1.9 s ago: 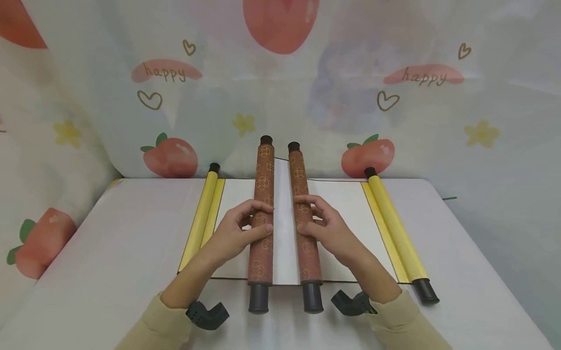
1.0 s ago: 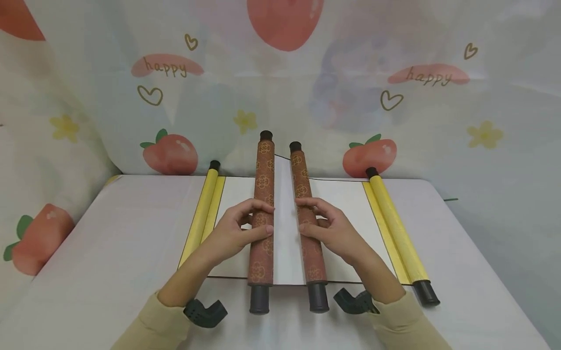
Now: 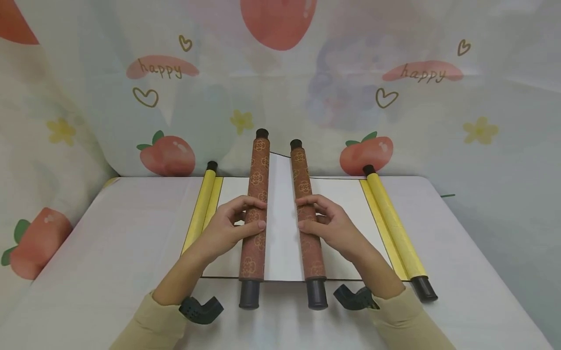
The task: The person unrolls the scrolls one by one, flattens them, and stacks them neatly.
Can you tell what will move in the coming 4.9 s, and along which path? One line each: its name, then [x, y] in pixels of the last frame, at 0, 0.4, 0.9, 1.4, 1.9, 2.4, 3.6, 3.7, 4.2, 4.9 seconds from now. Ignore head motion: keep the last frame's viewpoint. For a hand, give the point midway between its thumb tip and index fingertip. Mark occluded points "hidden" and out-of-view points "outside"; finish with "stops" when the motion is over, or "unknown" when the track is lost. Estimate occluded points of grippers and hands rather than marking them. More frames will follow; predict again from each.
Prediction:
left hand: [275, 215] [274, 214] [270, 212] [270, 212] [269, 211] [268, 210] [262, 207] [262, 207] [259, 207] [255, 206]
right hand: [308, 214] [310, 213] [311, 212] [310, 213] [312, 213] [315, 212] [315, 210] [315, 210] [318, 208] [320, 208]

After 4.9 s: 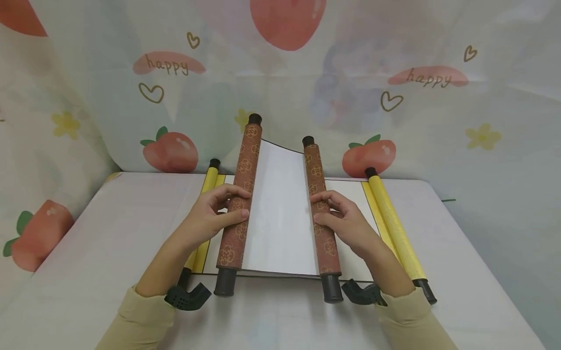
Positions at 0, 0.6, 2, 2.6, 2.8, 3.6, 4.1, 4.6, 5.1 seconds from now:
right hand: [323, 209] [324, 208] [324, 212] [328, 209] [329, 210] [326, 212] [329, 209] [333, 204] [334, 204]

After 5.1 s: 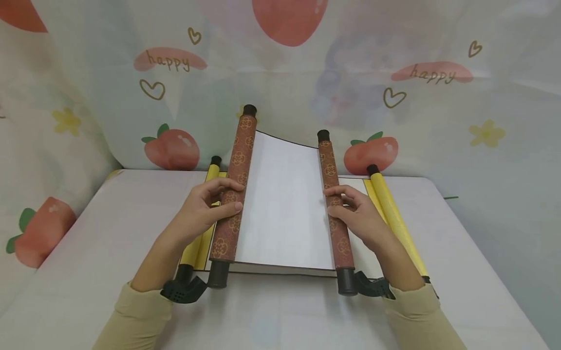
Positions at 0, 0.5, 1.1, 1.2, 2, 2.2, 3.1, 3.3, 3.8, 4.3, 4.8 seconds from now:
right hand: [336, 202] [336, 200] [338, 199] [338, 199] [341, 198] [343, 198] [349, 197] [350, 196] [349, 195] [353, 192] [359, 196]

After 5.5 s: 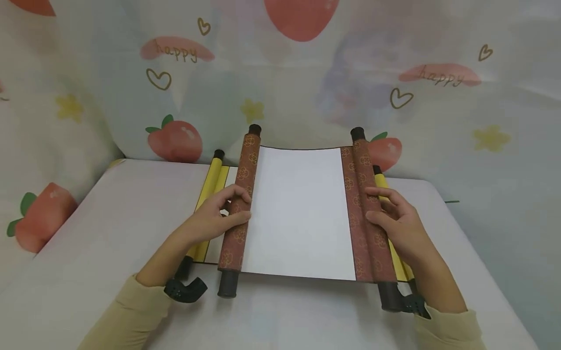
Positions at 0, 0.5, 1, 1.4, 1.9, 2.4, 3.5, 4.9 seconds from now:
left hand: [260, 207] [258, 204] [256, 207] [253, 206] [252, 207] [245, 204] [244, 201] [237, 200]

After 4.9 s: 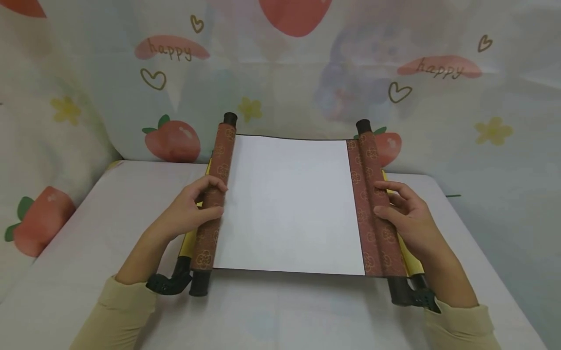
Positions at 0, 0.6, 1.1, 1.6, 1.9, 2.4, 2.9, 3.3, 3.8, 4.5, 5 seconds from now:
right hand: [384, 194] [384, 194] [384, 194] [383, 194] [383, 194] [383, 194] [385, 194] [386, 194] [388, 193] [389, 192] [397, 189]

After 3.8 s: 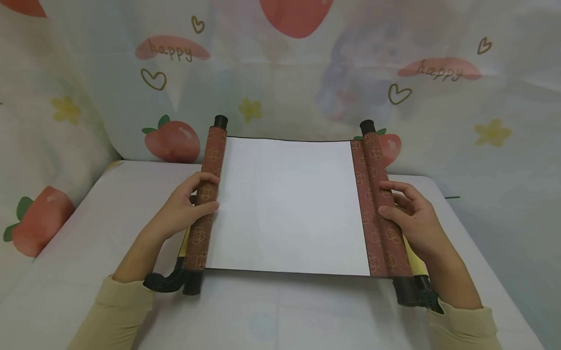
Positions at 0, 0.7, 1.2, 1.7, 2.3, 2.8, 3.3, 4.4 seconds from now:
red patterned scroll: [294, 205] [295, 206] [300, 206] [302, 209] [302, 208] [305, 211] [298, 210] [296, 211]
left hand: [230, 192] [232, 199] [234, 202] [233, 205] [233, 206] [236, 212] [225, 211] [217, 208]
right hand: [388, 194] [389, 193] [397, 191] [402, 190] [403, 190] [407, 190] [399, 191] [396, 193]

